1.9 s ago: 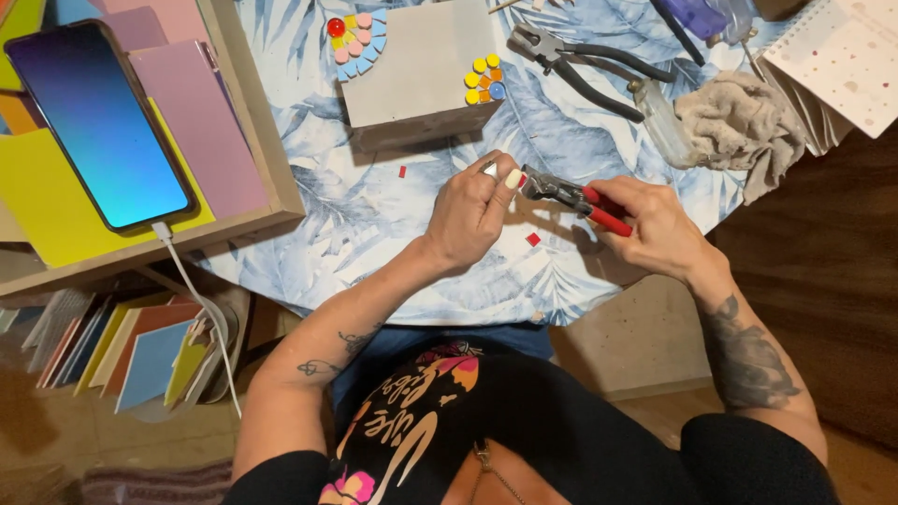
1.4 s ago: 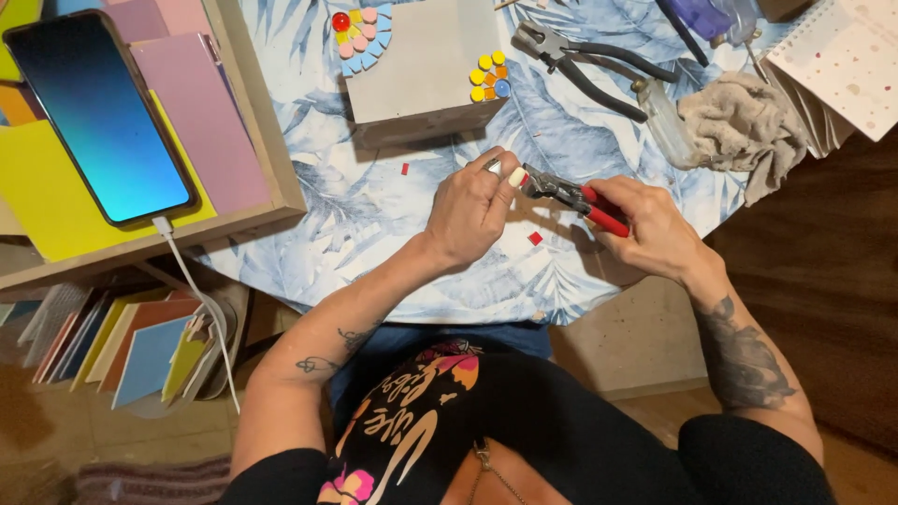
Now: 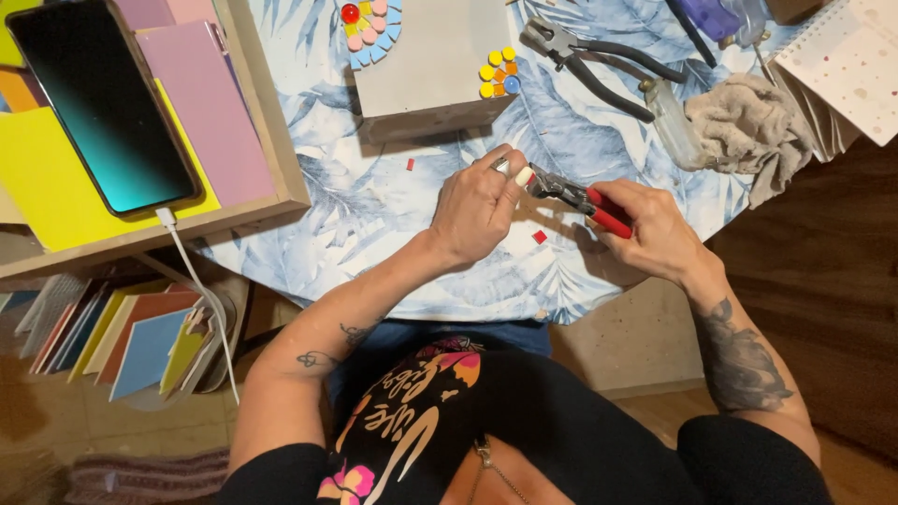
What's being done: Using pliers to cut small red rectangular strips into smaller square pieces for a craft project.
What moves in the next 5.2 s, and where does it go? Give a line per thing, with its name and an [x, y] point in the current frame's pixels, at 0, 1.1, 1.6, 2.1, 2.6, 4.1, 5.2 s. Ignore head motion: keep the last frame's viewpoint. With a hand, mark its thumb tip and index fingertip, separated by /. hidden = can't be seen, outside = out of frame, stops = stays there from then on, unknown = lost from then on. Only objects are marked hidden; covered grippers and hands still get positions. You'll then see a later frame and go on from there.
red-handled tile nippers: [579, 199] [602, 177] [599, 181] [630, 167] [610, 164] [598, 175] [579, 198]
small red mosaic tile: [530, 181] [534, 168] [534, 166] [552, 184] [549, 189] hidden [530, 181]
left hand: [519, 175]/[514, 198] [522, 199]/[530, 189] [526, 193]/[529, 187] [541, 189]/[534, 212] [543, 185]/[534, 213] [524, 164]/[515, 194] [522, 172]/[515, 193]
right hand: [596, 233]/[587, 193] [598, 220]/[590, 189] [596, 224]/[590, 188] [563, 200]/[581, 168] [544, 201]/[564, 177] [604, 211]/[600, 175] [599, 231]/[586, 192]

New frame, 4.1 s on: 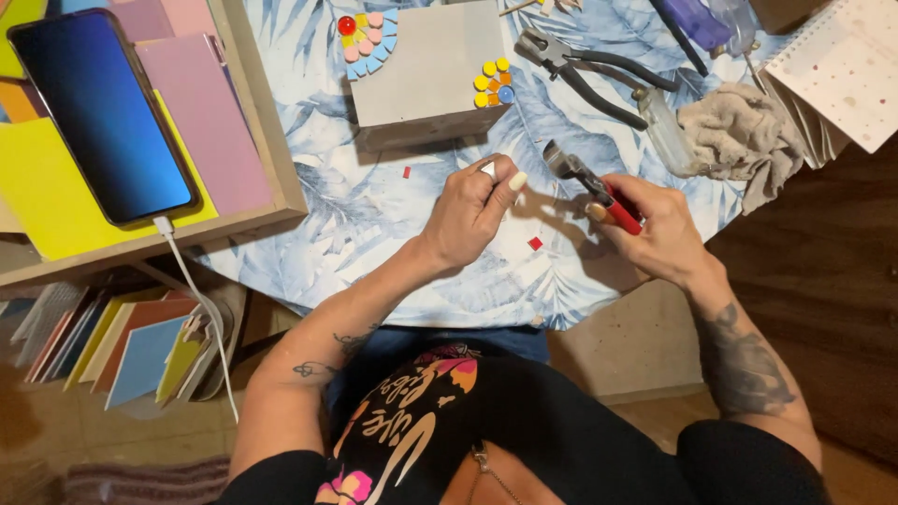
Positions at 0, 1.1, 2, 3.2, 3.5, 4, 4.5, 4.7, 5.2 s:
red-handled tile nippers: [592, 184] [574, 206] [572, 211] [581, 202] [632, 172] [628, 159] [636, 147] [629, 153] [622, 157]
small red mosaic tile: hidden [524, 190] [524, 193] hidden hidden hidden hidden [446, 96] [451, 99]
left hand: [518, 173]/[510, 203] [516, 181]/[510, 202] [512, 184]/[509, 206] [514, 187]/[515, 212] [522, 207]/[529, 211] [431, 128]/[426, 142] [434, 121]/[425, 103] [446, 125]/[419, 109] [441, 103]/[441, 93]
right hand: [599, 219]/[594, 184] [594, 238]/[581, 200] [586, 241]/[576, 205] [590, 236]/[584, 200] [599, 206]/[586, 192] [594, 194]/[586, 174] [595, 190]/[585, 170] [591, 190]/[581, 175] [585, 193]/[577, 174]

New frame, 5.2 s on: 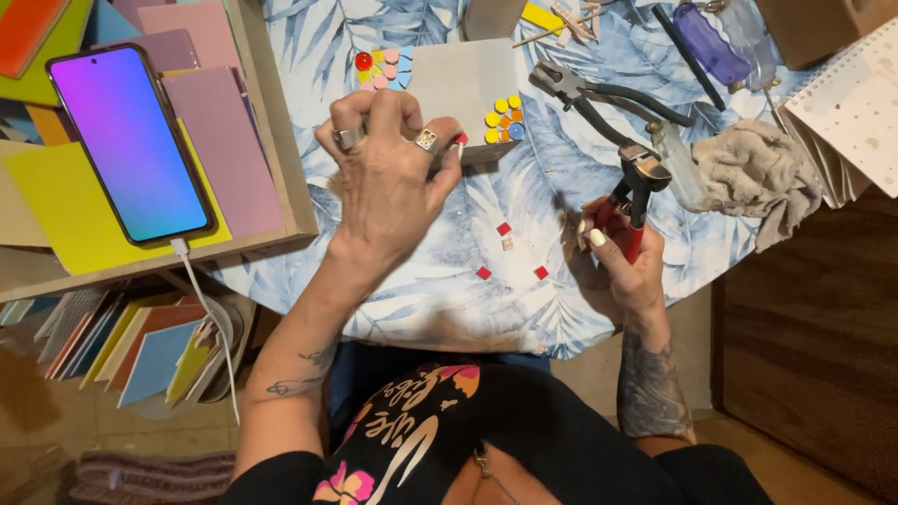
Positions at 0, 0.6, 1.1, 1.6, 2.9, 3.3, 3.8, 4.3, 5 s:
red-handled tile nippers: [631, 199] [634, 198] [638, 197] [635, 198] [638, 210] [626, 229] [601, 243] [589, 243] [587, 244]
small red mosaic tile: [504, 229] [504, 229] [504, 229] [504, 229] hidden hidden [536, 228] stops
left hand: [451, 143]/[451, 135] [462, 151]/[455, 131] [465, 149]/[461, 130] [469, 148]/[462, 126] [495, 229]/[498, 228] [517, 242]/[526, 238] [531, 220]/[532, 215] [528, 219]/[530, 216] [528, 222]/[530, 221]
right hand: [592, 233]/[586, 212] [593, 232]/[587, 209] [595, 230]/[588, 210] [593, 231]/[587, 211] [592, 242]/[594, 217] [595, 254]/[601, 239] [615, 275]/[610, 234] [605, 278]/[598, 232] [608, 280]/[599, 233]

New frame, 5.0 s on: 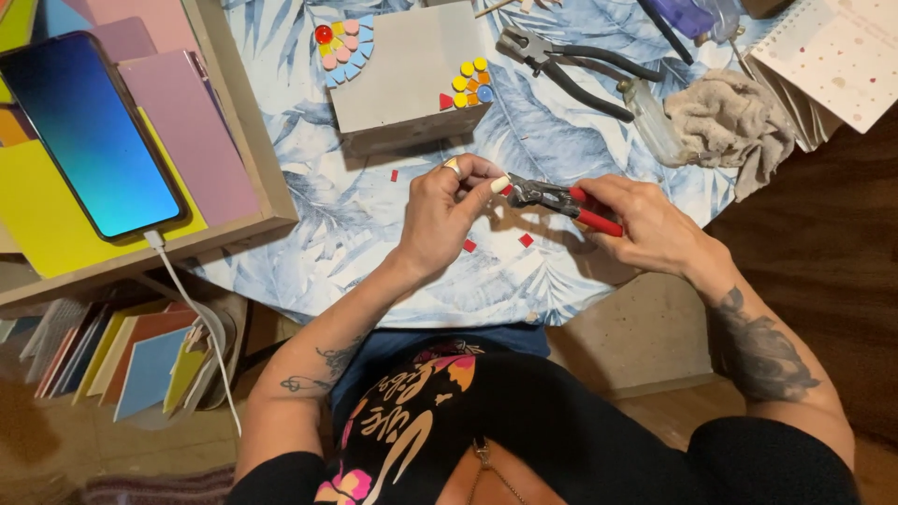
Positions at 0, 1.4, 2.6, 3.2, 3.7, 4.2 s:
left hand: [500, 179]/[502, 180] [497, 187]/[500, 203] [496, 189]/[504, 207] [503, 188]/[504, 207] [502, 188]/[498, 206] [496, 188]/[496, 200]
right hand: [588, 235]/[575, 190] [586, 239]/[570, 198] [586, 236]/[573, 211] [586, 239]/[573, 197] [587, 247]/[570, 208] [584, 243]/[566, 203]

